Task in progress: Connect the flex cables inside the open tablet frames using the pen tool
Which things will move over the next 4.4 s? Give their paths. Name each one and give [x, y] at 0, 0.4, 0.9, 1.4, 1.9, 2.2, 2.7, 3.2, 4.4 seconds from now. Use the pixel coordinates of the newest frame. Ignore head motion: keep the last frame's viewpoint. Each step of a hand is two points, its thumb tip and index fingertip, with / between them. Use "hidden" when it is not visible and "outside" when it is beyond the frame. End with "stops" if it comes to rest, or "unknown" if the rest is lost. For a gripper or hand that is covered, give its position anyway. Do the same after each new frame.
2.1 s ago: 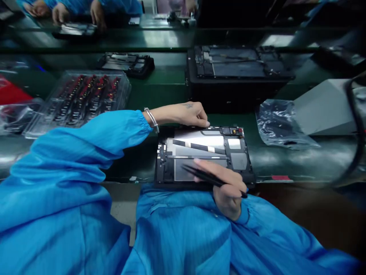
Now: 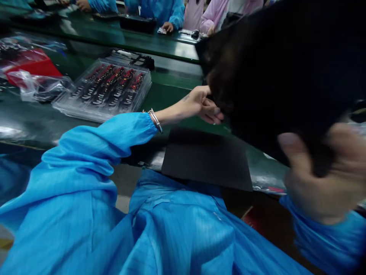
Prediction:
open black tablet frame: [286, 76] [212, 155] [206, 168] [205, 165] [206, 167] [205, 167] [205, 167] [205, 168] [205, 164]
black pen-like tweezers: [323, 160] [233, 167] [252, 132] [242, 136] [242, 137] [241, 137] [241, 137] [241, 137] [243, 132]
left hand: [221, 114]/[221, 106] [188, 115]/[192, 112] [199, 136]/[200, 138] [199, 136]/[200, 138] [197, 137]/[201, 138] [198, 137]/[201, 139] [197, 137]/[201, 139] [195, 136]/[200, 138] [198, 139]/[209, 139]
right hand: [268, 141]/[286, 117] [218, 182]/[210, 165] [232, 127]/[227, 121] [228, 141]/[223, 133] [228, 141]/[224, 135] [228, 141]/[224, 134] [228, 141]/[224, 134] [228, 141]/[223, 134] [230, 133]/[227, 132]

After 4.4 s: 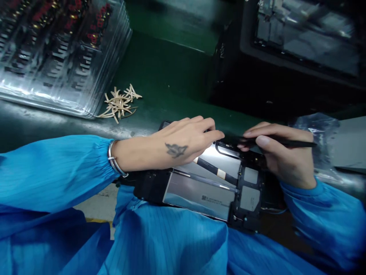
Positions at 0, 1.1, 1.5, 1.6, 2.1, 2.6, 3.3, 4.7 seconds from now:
open black tablet frame: [205, 180] [215, 154] [308, 165] hidden [358, 161] [309, 161] hidden [140, 116]
black pen-like tweezers: [274, 142] [275, 210] outside hidden outside outside hidden [234, 203]
black foam pad: [205, 230] [205, 230] [205, 230] [205, 230] [205, 230] [205, 230] [205, 230] [134, 188]
left hand: [199, 141]/[215, 142] [219, 117]/[214, 118] [281, 96]/[268, 100] unknown
right hand: [251, 139]/[247, 136] [244, 219]/[234, 202] [344, 177]/outside unknown

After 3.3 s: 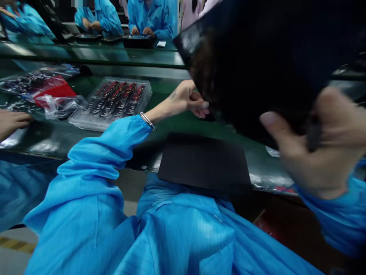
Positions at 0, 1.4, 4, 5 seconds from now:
open black tablet frame: [269, 65] [160, 130] [192, 76] [192, 76]
open black tablet frame: [248, 83] [248, 83] [195, 147] [201, 151]
black pen-like tweezers: hidden [217, 161] [355, 177] [344, 172]
black foam pad: [203, 163] [161, 150] [199, 83] [199, 83]
black foam pad: hidden hidden [200, 173] [208, 174]
left hand: [213, 107]/[207, 100] [134, 115]/[122, 99] [193, 117]/[197, 113] [202, 127]/[206, 127]

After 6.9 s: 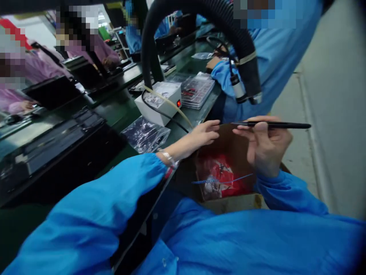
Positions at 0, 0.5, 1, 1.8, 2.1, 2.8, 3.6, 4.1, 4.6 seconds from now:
open black tablet frame: [96, 231] [100, 228] [105, 224] [104, 245] [101, 248] [100, 247] [93, 252] [95, 257] [95, 257]
black pen-like tweezers: [269, 125] [288, 116] [208, 143] [70, 190] [71, 196] [71, 196] [78, 189] hidden hidden
left hand: [219, 135]/[223, 122] [212, 143]/[218, 119] [67, 228]/[77, 214] [72, 237]/[86, 220] [71, 240]/[86, 224] [70, 234]/[87, 218] [68, 238]/[81, 219] outside outside
right hand: [260, 119]/[251, 120] [291, 104]/[284, 108] unknown

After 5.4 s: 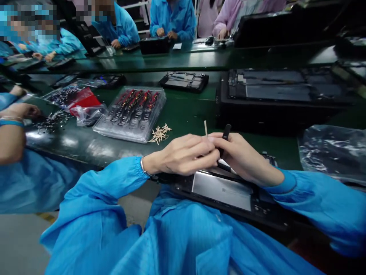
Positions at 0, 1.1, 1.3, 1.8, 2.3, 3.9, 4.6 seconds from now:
black pen-like tweezers: [225, 137] [222, 149] [224, 143] [226, 137] [254, 122] [259, 148] [248, 145]
black flex cable: [209, 145] [205, 148] [207, 145] [203, 127] [221, 119] [211, 151] [218, 125]
beige adhesive backing strip: [206, 128] [205, 134] [177, 123] hidden hidden hidden hidden
left hand: [213, 159]/[214, 155] [200, 141]/[197, 144] [172, 123]/[172, 127] [205, 131]/[209, 137] [220, 135]/[218, 122] [177, 171]/[177, 161] [226, 127]/[228, 131]
right hand: [203, 141]/[203, 148] [205, 146]/[201, 151] [204, 144]/[204, 147] [203, 138]/[203, 147] [219, 122]/[220, 128] [228, 138]/[229, 142] [220, 140]/[221, 142]

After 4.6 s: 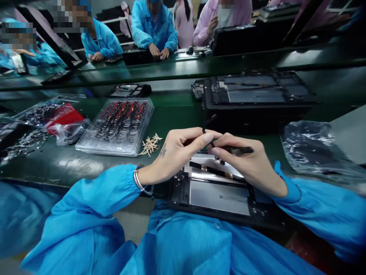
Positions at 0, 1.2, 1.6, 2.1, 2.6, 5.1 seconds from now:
open black tablet frame: [220, 187] [220, 187] [220, 187] [220, 187] [220, 187] [277, 141]
black pen-like tweezers: [237, 150] [262, 159] [262, 159] [264, 158] [260, 159] hidden
black flex cable: [207, 134] [229, 158] [230, 159] [231, 159] [231, 158] hidden
left hand: [215, 136]/[217, 139] [209, 164]/[216, 158] [210, 164]/[216, 161] [212, 163]/[215, 158] [213, 161]/[221, 158] [231, 127]/[213, 143]
right hand: [210, 149]/[212, 150] [243, 159]/[248, 166] stops

